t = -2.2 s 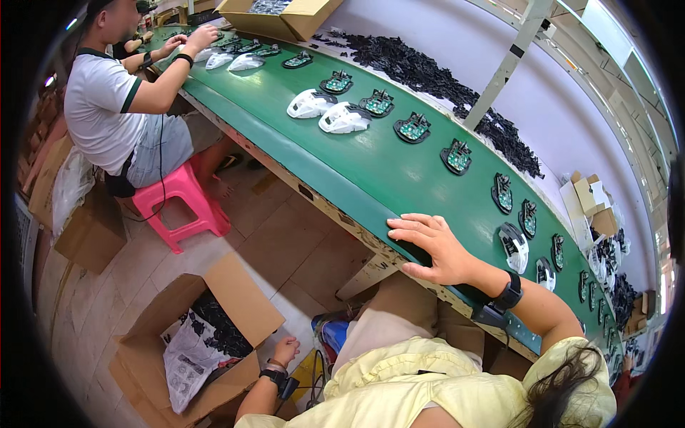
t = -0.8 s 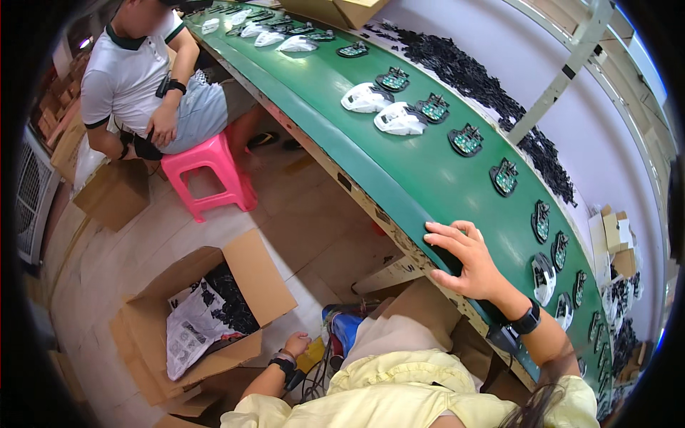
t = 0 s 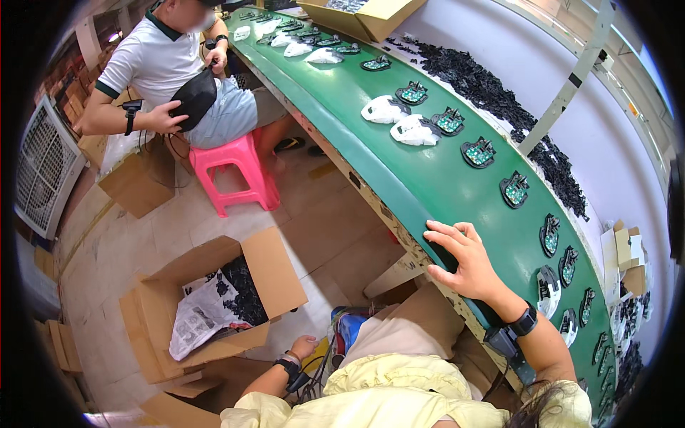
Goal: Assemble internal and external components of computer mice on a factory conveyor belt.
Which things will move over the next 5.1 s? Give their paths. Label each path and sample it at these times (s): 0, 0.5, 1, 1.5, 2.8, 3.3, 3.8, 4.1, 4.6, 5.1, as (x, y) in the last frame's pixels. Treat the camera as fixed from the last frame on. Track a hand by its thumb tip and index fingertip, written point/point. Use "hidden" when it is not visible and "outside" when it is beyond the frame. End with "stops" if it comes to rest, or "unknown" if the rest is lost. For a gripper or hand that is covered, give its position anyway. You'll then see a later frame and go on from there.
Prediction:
white and gray mouse top shell: (415, 131) (415, 131) (415, 131) (415, 131) (425, 136) (534, 157) (521, 168) (522, 172) (527, 173) (518, 163)
small black plastic button insert: hidden hidden hidden hidden (583, 210) (530, 166) (520, 176) (518, 179) (515, 185) hidden
left hand: (318, 342)/(315, 339) (314, 328)/(311, 324) (313, 321)/(312, 316) (303, 269)/(304, 266) (410, 154)/(419, 123) (529, 154)/(531, 160) (515, 182)/(515, 166) (510, 192)/(517, 176) (514, 165)/(514, 176) (509, 171)/(505, 168)
right hand: (434, 270)/(430, 235) (432, 271)/(427, 236) (422, 270)/(420, 235) (416, 269)/(414, 235) (583, 217)/(580, 206) (539, 179)/(544, 167) (530, 195)/(533, 181) (518, 201)/(515, 180) (553, 172)/(556, 167) (547, 181)/(545, 170)

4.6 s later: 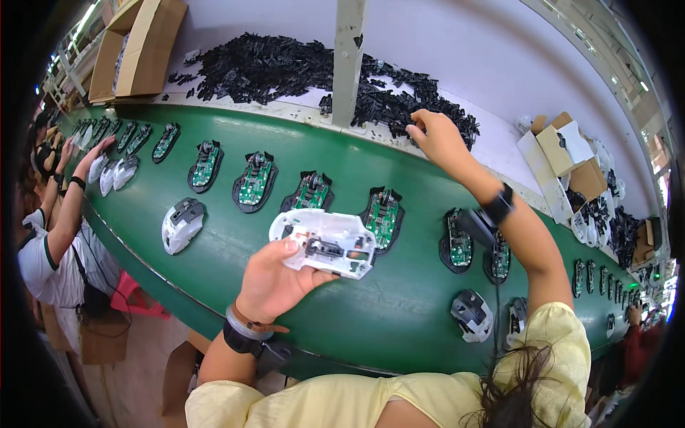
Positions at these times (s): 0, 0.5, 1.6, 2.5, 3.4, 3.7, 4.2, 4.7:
white and gray mouse top shell: (323, 242) (306, 229) (289, 220) (364, 321) stops
white and gray mouse top shell: (183, 225) (183, 225) (183, 225) (183, 225) (302, 218) (300, 224) (303, 236) (294, 234)
black mouse side button piece: hidden (408, 123) (312, 229) hidden hidden hidden hidden hidden
small black plastic button insert: hidden hidden hidden (450, 142) (316, 211) (308, 227) (312, 229) (305, 231)
left hand: (297, 243)/(328, 217) (301, 246)/(312, 214) (313, 241)/(282, 193) (240, 268)/(238, 221) (278, 211)/(301, 194) (298, 228)/(301, 197) (305, 235)/(310, 209) (293, 235)/(292, 201)
right hand: (410, 129)/(414, 117) (414, 131)/(407, 117) (329, 243)/(312, 193) (450, 151)/(450, 145) (329, 217)/(318, 206) (320, 246)/(313, 224) (321, 242)/(317, 224) (322, 242)/(309, 223)

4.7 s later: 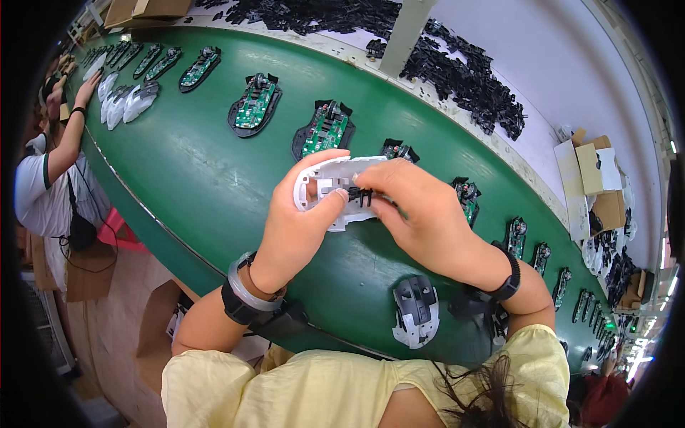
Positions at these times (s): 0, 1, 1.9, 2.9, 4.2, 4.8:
white and gray mouse top shell: (338, 192) (368, 192) (349, 200) (356, 208) (365, 201) (343, 206)
small black plastic button insert: (359, 195) (377, 200) (355, 201) hidden hidden hidden
black mouse side button piece: hidden hidden hidden hidden (450, 121) (365, 222)
left hand: (342, 196)/(345, 155) (367, 201)/(362, 169) (353, 213)/(359, 173) (372, 248)/(368, 169) (350, 216)/(356, 170) (364, 246)/(349, 165)
right hand: (374, 209)/(366, 187) (397, 214)/(397, 200) (382, 223)/(384, 213) (378, 229)/(372, 192) (459, 128)/(450, 102) (384, 220)/(378, 189)

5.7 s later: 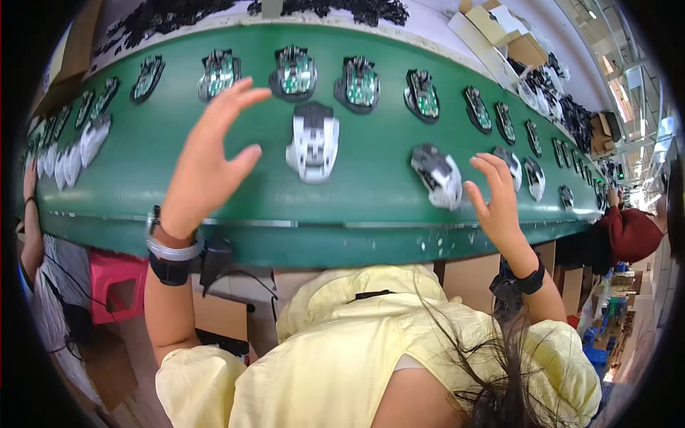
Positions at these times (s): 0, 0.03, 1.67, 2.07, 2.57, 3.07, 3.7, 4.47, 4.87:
left hand: (252, 153)/(268, 96) (249, 158)/(260, 100) (184, 226)/(192, 209) (183, 227)/(183, 214) (185, 227)/(190, 211) (187, 222)/(194, 211) (185, 234)/(186, 228) (181, 241)/(164, 233) (174, 238)/(146, 225)
right hand: (467, 188)/(473, 163) (471, 196)/(477, 175) (503, 209)/(495, 201) (503, 204)/(499, 202) (508, 208)/(503, 205) (510, 210)/(505, 205) (494, 224)/(491, 221) (474, 235)/(472, 229) (454, 237)/(456, 229)

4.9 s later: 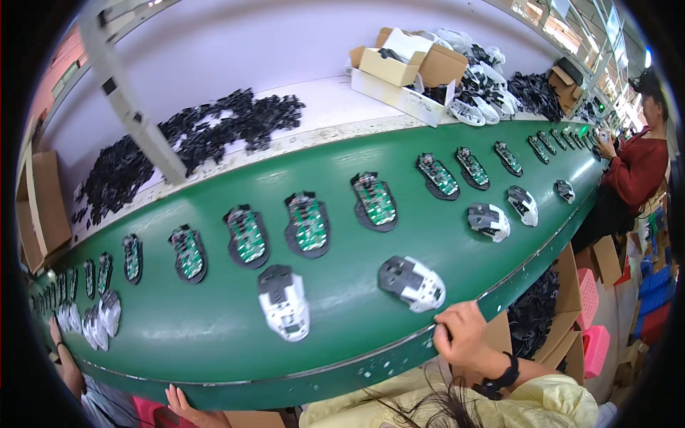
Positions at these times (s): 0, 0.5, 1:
left hand: (200, 394)/(175, 390) (181, 383)/(172, 384) (195, 379)/(188, 386)
right hand: (443, 328)/(443, 321) (435, 338)/(424, 325) (431, 334)/(421, 320)

